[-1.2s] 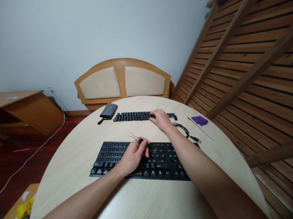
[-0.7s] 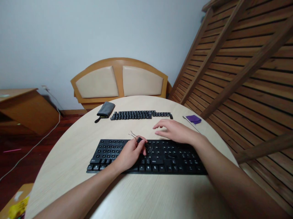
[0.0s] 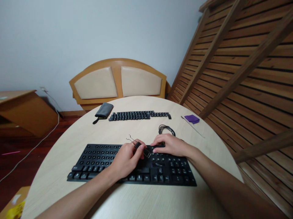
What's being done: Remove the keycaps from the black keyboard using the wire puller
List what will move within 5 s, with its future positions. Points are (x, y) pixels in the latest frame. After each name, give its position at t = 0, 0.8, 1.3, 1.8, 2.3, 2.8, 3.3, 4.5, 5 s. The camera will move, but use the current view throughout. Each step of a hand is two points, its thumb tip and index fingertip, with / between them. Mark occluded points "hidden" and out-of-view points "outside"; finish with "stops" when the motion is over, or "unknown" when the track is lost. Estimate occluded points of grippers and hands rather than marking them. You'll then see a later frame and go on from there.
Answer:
black keyboard: (134, 164) (121, 157) (119, 157) (116, 157) stops
wire keycap puller: (138, 145) (136, 145) (143, 147) (144, 148) (146, 150) (146, 151) (144, 145) (140, 140) (139, 140)
left hand: (145, 144)/(146, 150) (142, 144)/(144, 145) (147, 150)/(147, 155) (149, 151)/(151, 155) (150, 152)/(150, 159) (150, 155)/(149, 159) (148, 148)/(149, 153) (144, 141)/(145, 140) (143, 140)/(143, 141)
right hand: (153, 152)/(150, 148) (147, 153)/(144, 146) (149, 145)/(146, 146) (150, 147)/(144, 148) (151, 148)/(146, 149) (152, 162)/(149, 158) (151, 161)/(148, 158) (147, 157)/(146, 153) (148, 156)/(146, 153)

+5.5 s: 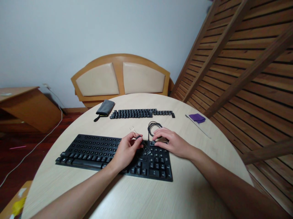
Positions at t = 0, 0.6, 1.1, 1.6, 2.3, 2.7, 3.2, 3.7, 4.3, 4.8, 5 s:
wire keycap puller: (138, 138) (138, 138) (140, 139) (141, 139) (145, 144) (145, 145) (149, 151) (150, 152) (144, 143) (141, 139) (140, 138)
small black keycap: (154, 141) (166, 123) (163, 117) stops
small black keycap: hidden hidden hidden hidden hidden hidden hidden hidden (153, 155) (150, 154) (156, 139)
left hand: (144, 138)/(143, 138) (144, 139)/(143, 139) (144, 139)/(143, 140) (145, 140)/(146, 139) (149, 146)/(151, 146) (149, 147)/(152, 147) (153, 154)/(154, 159) (153, 153)/(153, 157) (149, 144)/(149, 148) (145, 139)/(144, 142) (145, 139)/(144, 142)
right hand: (155, 144)/(153, 141) (167, 124)/(166, 122) (165, 119)/(163, 117) (165, 119)/(164, 113) (157, 147)/(156, 147) (161, 170)/(156, 156) (160, 171)/(157, 158) (157, 165)/(158, 159) (155, 160)/(151, 151) (152, 158)/(150, 153) (156, 143)/(156, 139)

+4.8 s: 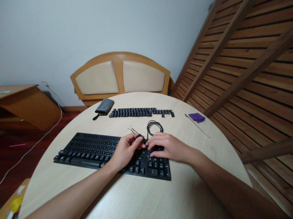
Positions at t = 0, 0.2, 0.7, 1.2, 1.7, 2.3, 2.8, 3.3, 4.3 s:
small black keycap: (149, 153) (155, 138) (169, 121) (169, 121) (168, 120) (168, 118) (167, 116) stops
left hand: (144, 138)/(143, 141) (144, 137)/(143, 140) (144, 138)/(144, 141) (144, 138)/(144, 141) (144, 138)/(144, 142) (144, 138)/(144, 141) (144, 139)/(144, 141) (144, 138)/(145, 141) (147, 142)/(148, 144)
right hand: (151, 157)/(149, 152) (155, 141)/(154, 138) (168, 124)/(168, 121) (169, 123)/(170, 121) (168, 125)/(168, 124) (168, 124)/(167, 121) (166, 124)/(166, 119) (165, 124)/(165, 119) (167, 124)/(166, 123)

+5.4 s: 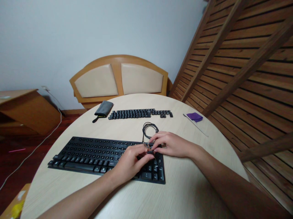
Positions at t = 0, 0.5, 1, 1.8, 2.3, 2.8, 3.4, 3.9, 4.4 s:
wire keycap puller: (150, 153) (148, 150) (143, 143) (140, 140) stops
small black keycap: hidden hidden (153, 156) (151, 151) (161, 127) (169, 123) stops
left hand: (153, 155)/(151, 160) (151, 151)/(152, 156) (148, 143)/(146, 147) (146, 141)/(142, 145) stops
right hand: (156, 150)/(152, 152) (158, 168)/(155, 161) (154, 159)/(151, 154) (152, 156)/(151, 152) (161, 128)/(161, 127) (168, 125)/(169, 125) (170, 124)/(168, 122) (170, 124)/(169, 121) (170, 127)/(170, 126)

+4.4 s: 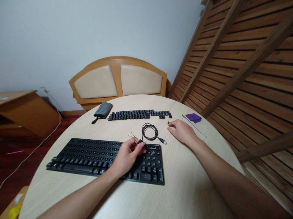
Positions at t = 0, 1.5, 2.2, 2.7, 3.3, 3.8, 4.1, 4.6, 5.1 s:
black keyboard: (109, 161) (109, 161) (110, 161) (135, 162) (147, 161) (146, 162) (147, 161) (152, 158) (157, 151)
wire keycap puller: (140, 142) (140, 142) (127, 131) (126, 131) (134, 145) (135, 181) (139, 182) (145, 176) (144, 180)
coiled black USB cable: (150, 131) (150, 131) (150, 131) (150, 131) (172, 130) (176, 131) (177, 130) (166, 128) (170, 125)
small black keycap: (169, 123) (167, 118) stops
left hand: (144, 143)/(141, 147) (145, 143)/(142, 147) (131, 129)/(128, 133) (129, 128)/(127, 133) (137, 144)/(133, 151) (137, 186)/(138, 182) (141, 190)/(141, 184) (148, 180)/(148, 178) (147, 189)/(146, 186)
right hand: (169, 127)/(169, 127) (166, 124)/(167, 121) (146, 153)/(140, 147) (174, 151)/(166, 149) (170, 135)/(167, 134) (175, 127)/(176, 121) (179, 124)/(178, 121) (164, 142)/(163, 140) (170, 137)/(167, 137)

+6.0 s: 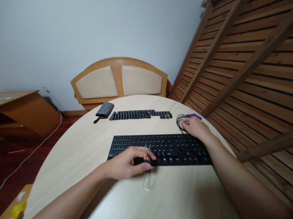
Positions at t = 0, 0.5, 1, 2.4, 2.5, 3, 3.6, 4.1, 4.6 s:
wire keycap puller: (147, 166) (117, 133) (115, 136) (111, 145) (111, 145) (113, 142) (114, 139) (127, 126) (126, 126)
wide black keycap: (113, 155) (113, 155) (113, 155) (113, 155) (113, 155) (113, 155) (112, 154) (113, 132) (110, 123)
left hand: (151, 167)/(151, 172) (120, 134)/(118, 139) (117, 138)/(112, 137) (109, 159)/(107, 157) (109, 159)/(107, 157) (111, 158)/(108, 157) (112, 156)/(107, 156) (112, 134)/(111, 134) (109, 125)/(108, 124)
right hand: (181, 122)/(183, 122) (183, 122)/(186, 125) (114, 145)/(117, 141) (108, 148)/(104, 148) (108, 149)/(104, 148) (109, 146)/(107, 145) (110, 142)/(109, 142) (122, 127)/(122, 126) (121, 129)/(121, 128)

